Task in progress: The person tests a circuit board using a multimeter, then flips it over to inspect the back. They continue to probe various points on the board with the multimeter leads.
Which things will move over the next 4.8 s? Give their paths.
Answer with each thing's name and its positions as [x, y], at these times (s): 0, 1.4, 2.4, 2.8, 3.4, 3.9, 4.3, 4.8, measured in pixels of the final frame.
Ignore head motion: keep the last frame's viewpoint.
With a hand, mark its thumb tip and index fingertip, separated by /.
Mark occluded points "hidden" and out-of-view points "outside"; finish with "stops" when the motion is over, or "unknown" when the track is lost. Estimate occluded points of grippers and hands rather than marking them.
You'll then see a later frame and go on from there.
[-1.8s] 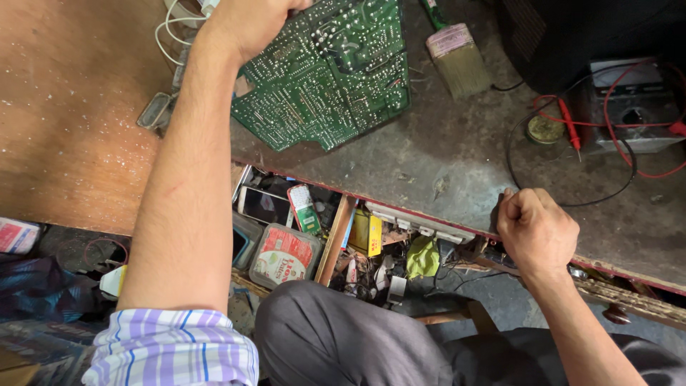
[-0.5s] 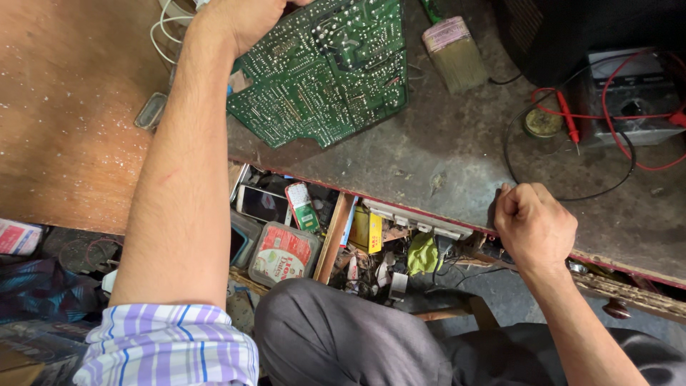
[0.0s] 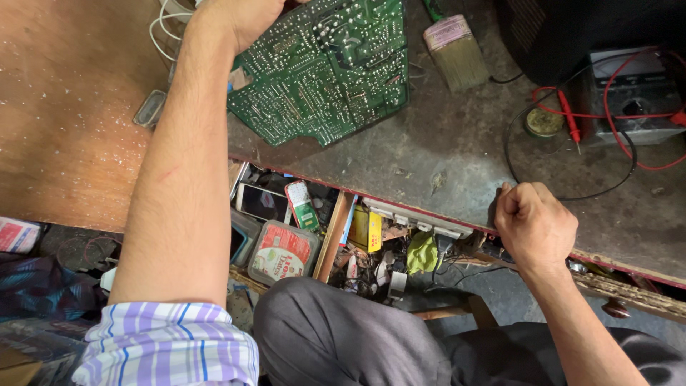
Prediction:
circuit board: [318, 69] [319, 68] [375, 183] [377, 190] stops
green wire with white connectors: hidden hidden [405, 180] [405, 180] [422, 165] [419, 163] [418, 174] [415, 178]
left hand: outside/[286, 7] outside [424, 250]/[430, 234] [327, 148]/[305, 130] [317, 160]/[313, 150] [320, 161]/[319, 148] [332, 162]/[332, 151] [328, 160]/[331, 152]
right hand: [502, 187]/[517, 211] [505, 187]/[522, 212] [507, 185]/[523, 206] [504, 183]/[524, 213] [527, 190]/[544, 222] [524, 190]/[542, 222] [520, 198]/[538, 224] [515, 199]/[536, 225]

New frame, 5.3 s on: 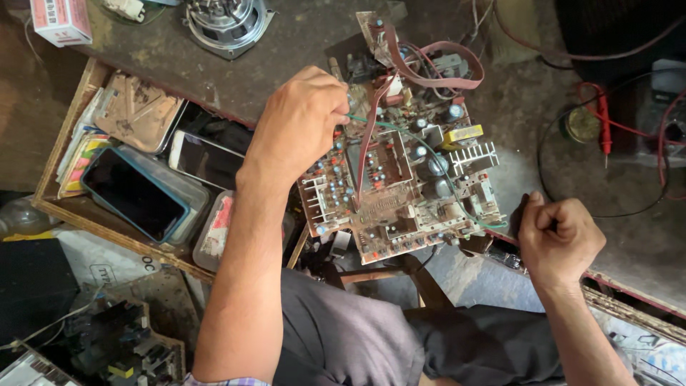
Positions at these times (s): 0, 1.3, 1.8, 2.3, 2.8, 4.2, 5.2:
green wire with white connectors: [427, 148] [422, 146] [425, 139] [427, 135] [429, 127] [463, 117] [463, 114]
left hand: [336, 113]/[335, 112] [340, 107]/[334, 97] [337, 111]/[338, 102] [336, 120]/[333, 108] [343, 113]/[343, 100] [352, 119]/[341, 107] [340, 110]/[341, 107]
right hand: [535, 194]/[546, 231] [540, 197]/[551, 233] [542, 197]/[551, 231] [541, 196]/[550, 229] [520, 228]/[534, 210] [526, 192]/[540, 180] [536, 180]/[548, 174]

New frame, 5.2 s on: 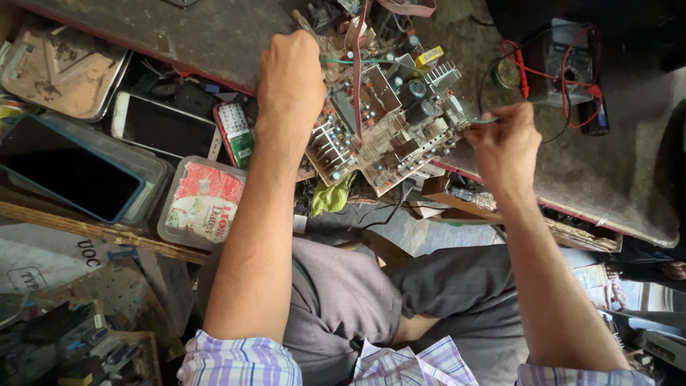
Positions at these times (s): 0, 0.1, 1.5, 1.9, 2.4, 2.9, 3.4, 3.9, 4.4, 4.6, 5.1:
green wire with white connectors: [409, 77] [402, 67] hidden [442, 193] [423, 191] outside [416, 20] [432, 34] [450, 30] [433, 89] [374, 76]
left hand: [309, 65]/[310, 62] [312, 65]/[310, 62] [430, 52]/[437, 89] [436, 48]/[446, 60] [466, 68]/[479, 96] outside [440, 13]/[431, 17] [418, 21]/[425, 33] [426, 36]/[428, 43] [433, 54]/[439, 61] [358, 19]/[368, 37]
right hand: [481, 121]/[489, 116] [485, 112]/[493, 113] [589, 243]/[609, 235] [484, 268]/[487, 252] [440, 269]/[443, 254] [505, 175]/[506, 164] [499, 59]/[520, 17] [432, 59]/[450, 29] [454, 53]/[481, 26] [461, 63]/[485, 49] [549, 105]/[556, 92]

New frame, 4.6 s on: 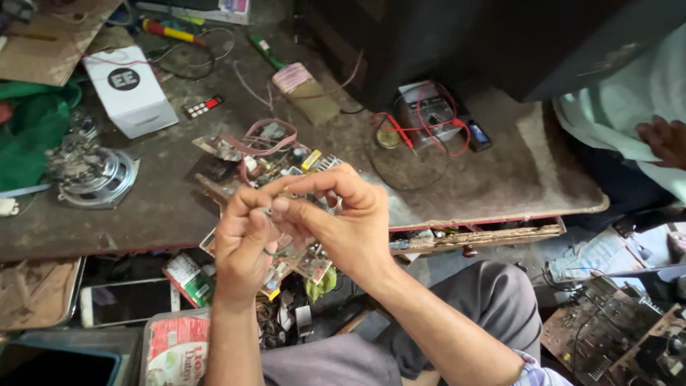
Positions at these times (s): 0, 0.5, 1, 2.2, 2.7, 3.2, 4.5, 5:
green wire with white connectors: [273, 231] [219, 248] [217, 236] [219, 228] [226, 237] [229, 241] [224, 242] [221, 248]
red multimeter probe: [399, 131] [399, 131] [399, 131] [399, 131] [399, 131] [399, 131] [548, 224] [526, 206]
black multimeter probe: hidden hidden [465, 103] [598, 194] [589, 217] [647, 193] [563, 240] [560, 205]
left hand: [257, 212]/[273, 206] [182, 225]/[206, 222] [155, 233]/[182, 226] [167, 204]/[189, 211] [165, 208]/[186, 213] [167, 215]/[184, 217] stops
right hand: [284, 204]/[293, 190] [410, 168]/[409, 157] [465, 109]/[463, 95] [599, 200]/[601, 186] [648, 194]/[630, 211] [645, 232]/[630, 196] [548, 234]/[556, 229] [543, 202]/[545, 195]

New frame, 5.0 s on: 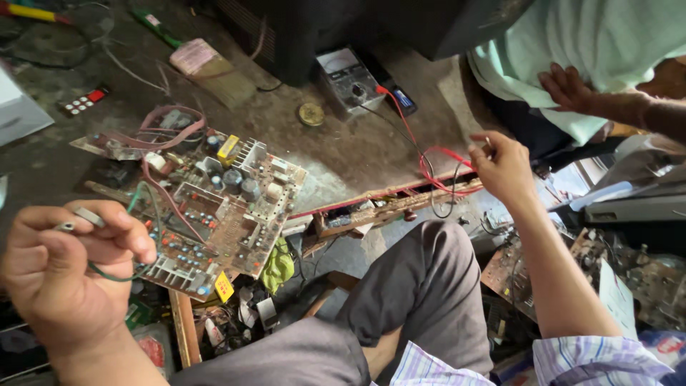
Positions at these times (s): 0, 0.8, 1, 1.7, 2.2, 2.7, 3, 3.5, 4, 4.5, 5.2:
green wire with white connectors: [137, 268] [128, 270] [129, 271] [239, 285] [336, 282] [332, 278] [338, 270] [333, 281] [355, 290] [357, 290] [360, 286]
red multimeter probe: [456, 158] [430, 158] [426, 201] [512, 319] [430, 278] [396, 288] [386, 287] [367, 315] [385, 340] [384, 341] [388, 333]
black multimeter probe: [489, 150] [452, 180] [446, 190] [628, 341] [494, 306] [462, 324] [452, 323] [447, 313] [395, 286] [378, 284] [375, 284]
left hand: [53, 244]/[87, 243] [43, 249]/[80, 247] [44, 250]/[79, 247] [225, 294]/[246, 284] [331, 253]/[346, 258] [326, 261]/[340, 267] [332, 263]/[343, 267] [323, 272]/[336, 276] [352, 285]/[354, 291] [356, 286]/[357, 291] [356, 280]/[356, 287]
right hand: [473, 151]/[475, 143] [437, 178]/[437, 172] [445, 200]/[443, 184] [567, 343]/[546, 314] [458, 281]/[460, 270] [423, 285]/[428, 274] [417, 288]/[420, 276] [440, 282]/[422, 270] [424, 291]/[393, 273] [404, 292]/[379, 274] [389, 298]/[364, 276]

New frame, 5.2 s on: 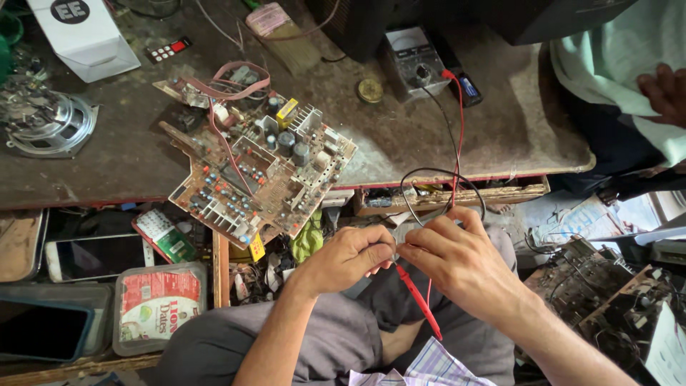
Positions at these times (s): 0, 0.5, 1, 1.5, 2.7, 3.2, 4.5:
green wire with white connectors: [392, 257] [391, 258] [368, 233] [265, 221] [295, 226] [329, 197] [216, 173]
red multimeter probe: [418, 299] [417, 299] [401, 258] [466, 200] [361, 101] stops
black multimeter probe: [420, 244] [418, 246] [444, 258] hidden [345, 101] stops
left hand: [391, 250]/[388, 257] [390, 249]/[387, 258] [365, 226]/[365, 236] [247, 217]/[268, 219] [248, 169]/[265, 180] [275, 184]/[292, 173] [197, 193]/[199, 175]
right hand: [421, 272]/[401, 247] [419, 271]/[398, 247] [423, 267]/[426, 226] [439, 237]/[439, 216] [323, 226]/[307, 216] [382, 218]/[379, 211] [229, 180]/[227, 171]

